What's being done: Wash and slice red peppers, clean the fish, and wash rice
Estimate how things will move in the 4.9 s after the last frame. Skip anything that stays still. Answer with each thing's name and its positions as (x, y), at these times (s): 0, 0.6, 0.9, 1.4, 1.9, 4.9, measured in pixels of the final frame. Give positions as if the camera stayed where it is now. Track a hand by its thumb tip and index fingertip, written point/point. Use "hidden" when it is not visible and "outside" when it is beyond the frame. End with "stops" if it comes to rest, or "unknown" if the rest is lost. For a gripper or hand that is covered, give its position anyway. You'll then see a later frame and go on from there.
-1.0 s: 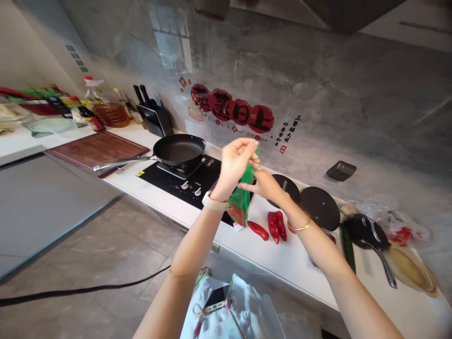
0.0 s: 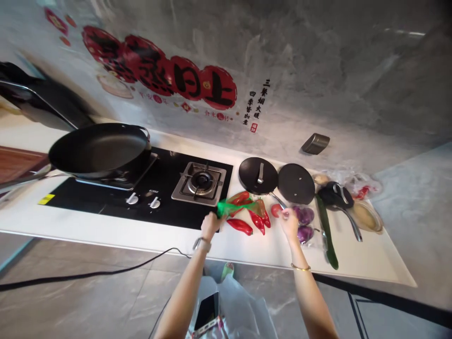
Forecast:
small red pepper: (240, 226) (244, 226) (230, 232) outside outside hidden
large red pepper: (264, 214) (264, 230) (218, 248) outside hidden hidden
long red pepper: (256, 220) (258, 213) (206, 237) outside hidden hidden
left hand: (227, 216)/(220, 215) (248, 231)/(245, 224) (233, 227)/(234, 228) outside/(11, 283) outside unknown
right hand: (276, 212)/(277, 209) (253, 220)/(265, 201) unknown

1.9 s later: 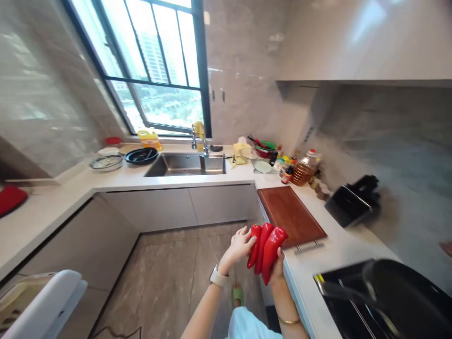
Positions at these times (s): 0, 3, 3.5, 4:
small red pepper: (254, 244) (182, 163) stops
large red pepper: (273, 251) (188, 159) (187, 157) (185, 155)
left hand: (255, 237)/(257, 232) (191, 164)/(191, 167) (187, 163)/(189, 167) (182, 161)/(187, 163)
right hand: (281, 245)/(263, 234) (190, 159)/(191, 161) (191, 158)/(191, 159) unknown

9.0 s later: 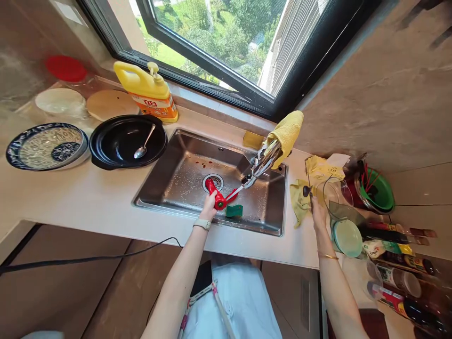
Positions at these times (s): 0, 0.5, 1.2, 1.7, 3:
black-handled scissors: hidden (269, 209) (244, 211) (242, 206) (245, 199)
left hand: (218, 191)/(216, 192) (222, 192)/(222, 192) (222, 200)/(223, 198) (219, 199)/(222, 198) (222, 196)/(223, 191)

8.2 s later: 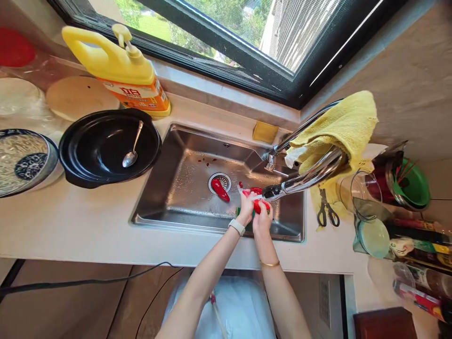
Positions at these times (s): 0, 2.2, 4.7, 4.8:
small red pepper: (220, 190) (250, 212) (233, 192) (239, 192)
large red pepper: (257, 200) hidden (274, 194) (276, 199)
right hand: (260, 203)/(263, 202) (246, 197)/(248, 196) (289, 159)/(285, 168) unknown

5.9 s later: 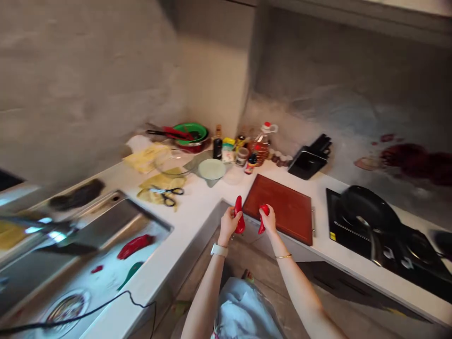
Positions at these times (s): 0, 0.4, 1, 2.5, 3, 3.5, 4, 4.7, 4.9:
small red pepper: (239, 215) (289, 205) (301, 206) hidden hidden hidden hidden hidden hidden
large red pepper: (263, 218) (297, 208) (307, 209) hidden hidden hidden hidden hidden hidden
left hand: (243, 213)/(238, 210) (291, 205)/(288, 202) (350, 292)/(355, 298) unknown
right hand: (262, 210)/(265, 205) (294, 204)/(297, 199) (348, 299)/(352, 293) unknown

